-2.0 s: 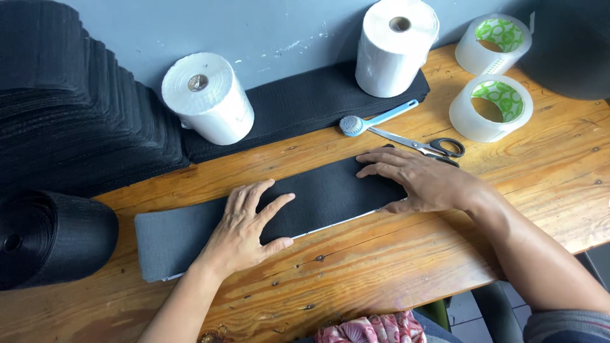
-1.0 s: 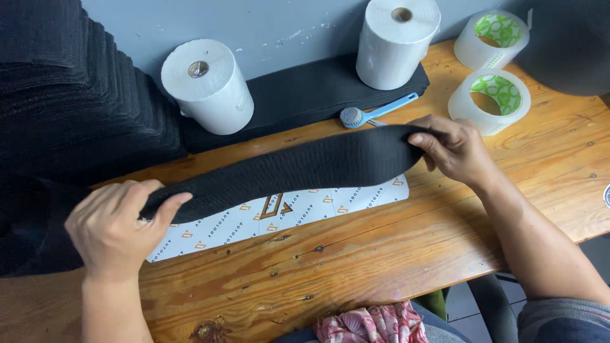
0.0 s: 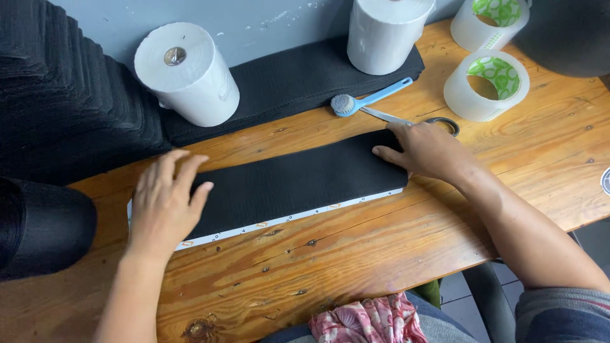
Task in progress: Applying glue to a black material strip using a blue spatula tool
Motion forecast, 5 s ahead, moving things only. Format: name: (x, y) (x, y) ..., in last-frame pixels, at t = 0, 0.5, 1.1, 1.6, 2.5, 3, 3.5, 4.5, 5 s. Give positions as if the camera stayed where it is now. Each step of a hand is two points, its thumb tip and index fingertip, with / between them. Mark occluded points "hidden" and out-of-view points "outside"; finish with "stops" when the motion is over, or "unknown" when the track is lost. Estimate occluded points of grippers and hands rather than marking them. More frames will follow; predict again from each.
black fabric strip: (276, 188) (259, 199) (256, 198) (257, 198) (257, 200) (259, 200) (252, 201) (248, 213) (247, 213)
blue long-handled brush: (367, 99) (367, 99) (367, 99) (367, 99) (367, 99) (370, 107) (366, 135) (379, 129) (376, 129)
white printed backing sheet: (276, 220) (276, 220) (276, 220) (276, 220) (276, 220) (263, 195) (256, 194) (253, 208) (251, 208)
left hand: (208, 187)/(204, 157) (299, 217)/(308, 183) (303, 217)/(312, 179) (304, 215)/(314, 177) (304, 218)/(314, 180) (304, 218)/(308, 178) (305, 218)/(308, 179) (313, 215)/(326, 179) (323, 215)/(327, 178)
right hand: (379, 149)/(393, 142) (377, 145)/(392, 154) (377, 152)/(381, 133) (373, 152)/(374, 127) (367, 122)/(366, 106) (373, 117)/(378, 105) (350, 149)/(355, 127) (370, 155)/(381, 138) (369, 148)/(378, 136)

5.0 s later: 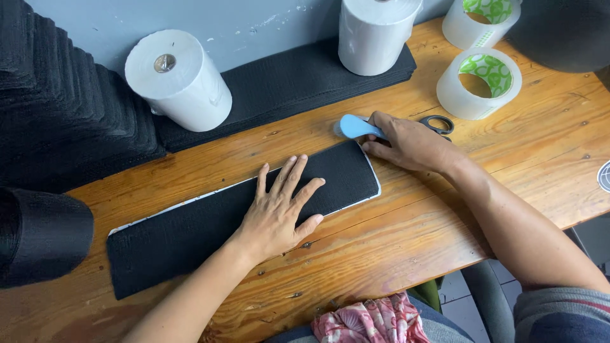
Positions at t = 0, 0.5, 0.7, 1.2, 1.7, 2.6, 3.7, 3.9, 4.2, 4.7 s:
blue long-handled brush: (371, 130) (365, 135) (369, 127) (360, 121) (365, 160) (348, 133) (357, 117) (359, 119) (392, 105) (384, 133)
left hand: (320, 217)/(323, 180) (320, 216)/(326, 178) (317, 212)/(322, 175) (313, 211)/(316, 173) stops
right hand: (365, 149)/(373, 137) (363, 165)/(369, 139) (364, 142)/(368, 132) (371, 128)/(362, 115) (369, 154)/(355, 157) (352, 134)/(356, 130) (371, 126)/(362, 108) (377, 119)/(368, 120) (412, 99)/(395, 101) (387, 115)/(380, 127)

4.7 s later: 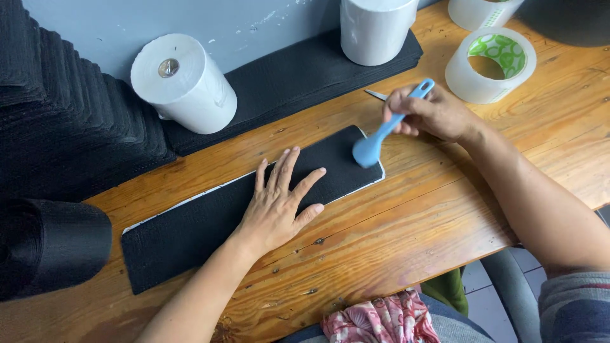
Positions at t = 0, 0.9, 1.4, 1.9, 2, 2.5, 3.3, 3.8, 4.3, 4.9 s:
blue long-handled brush: (391, 124) (368, 113) (359, 154) (360, 134) (360, 119) (358, 161) (373, 125) (375, 140) (394, 103) (380, 115)
left hand: (321, 206)/(324, 169) (316, 206)/(325, 168) (317, 208)/(311, 160) stops
right hand: (393, 105)/(386, 118) (371, 100)/(362, 108) (356, 139)/(352, 151) (363, 121)/(356, 130) (365, 108)/(355, 115) (358, 143)/(348, 156) (376, 106)/(369, 120) (373, 118)/(367, 135) (398, 82)/(390, 96) (383, 96)/(376, 110)

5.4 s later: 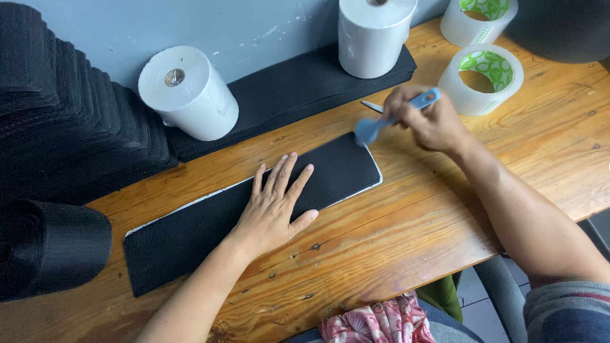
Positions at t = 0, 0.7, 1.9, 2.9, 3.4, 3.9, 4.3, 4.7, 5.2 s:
blue long-handled brush: (393, 116) (384, 128) (387, 116) (346, 153) (371, 121) (410, 97) (409, 106) (393, 108) (412, 107)
right hand: (390, 105)/(387, 115) (382, 113)/(377, 127) (389, 100)/(385, 117) (349, 148)/(347, 156) (370, 115)/(366, 125) (416, 75)/(408, 96) (407, 86)/(402, 106) (400, 87)/(394, 103) (404, 97)/(403, 115)

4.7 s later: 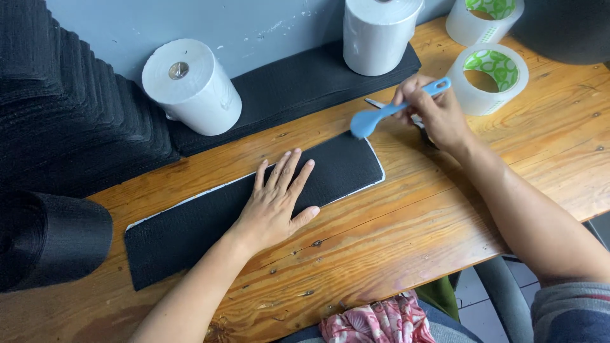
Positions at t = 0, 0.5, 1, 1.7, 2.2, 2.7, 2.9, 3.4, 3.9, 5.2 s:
blue long-handled brush: (396, 107) (416, 106) (425, 128) (423, 127) (426, 130) (424, 134) (425, 136) (414, 92) (361, 131) (415, 145)
left hand: (316, 212)/(313, 163) (317, 211)/(313, 164) (316, 212)/(313, 164) (317, 211)/(314, 163) (315, 213)/(314, 164) (316, 213)/(315, 164) (316, 213)/(315, 164) (315, 213)/(324, 170) stops
right hand: (404, 86)/(397, 102) (408, 96)/(407, 114) (377, 157)/(372, 135) (377, 158)/(367, 131) (381, 191)/(362, 122) (375, 199)/(361, 130) (375, 196)/(362, 133) (397, 96)/(397, 99) (370, 111)/(362, 122) (379, 127)/(372, 137)

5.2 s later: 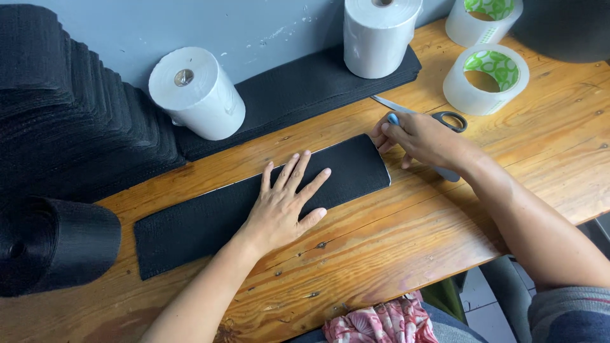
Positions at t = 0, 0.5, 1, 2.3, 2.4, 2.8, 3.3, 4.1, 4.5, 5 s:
blue long-handled brush: (417, 146) (360, 139) (383, 126) (379, 116) (355, 132) (365, 118) (394, 97) (387, 121) (358, 128) (342, 147)
left hand: (322, 212)/(329, 171) (323, 211)/(328, 170) (324, 211)/(329, 171) (324, 210)/(329, 171) (325, 210)/(330, 170) (325, 213)/(324, 172) (320, 214)/(324, 172) (323, 210)/(316, 167) (316, 213)/(317, 166) (317, 213)/(306, 152)
right hand: (381, 128)/(374, 138) (369, 118)/(357, 133) (394, 88)/(384, 116) (398, 86)/(381, 103) (369, 107)/(356, 122) (378, 90)/(366, 107) (408, 67)/(395, 85) (392, 85)/(385, 114) (368, 100)/(358, 117) (349, 116)/(341, 137)

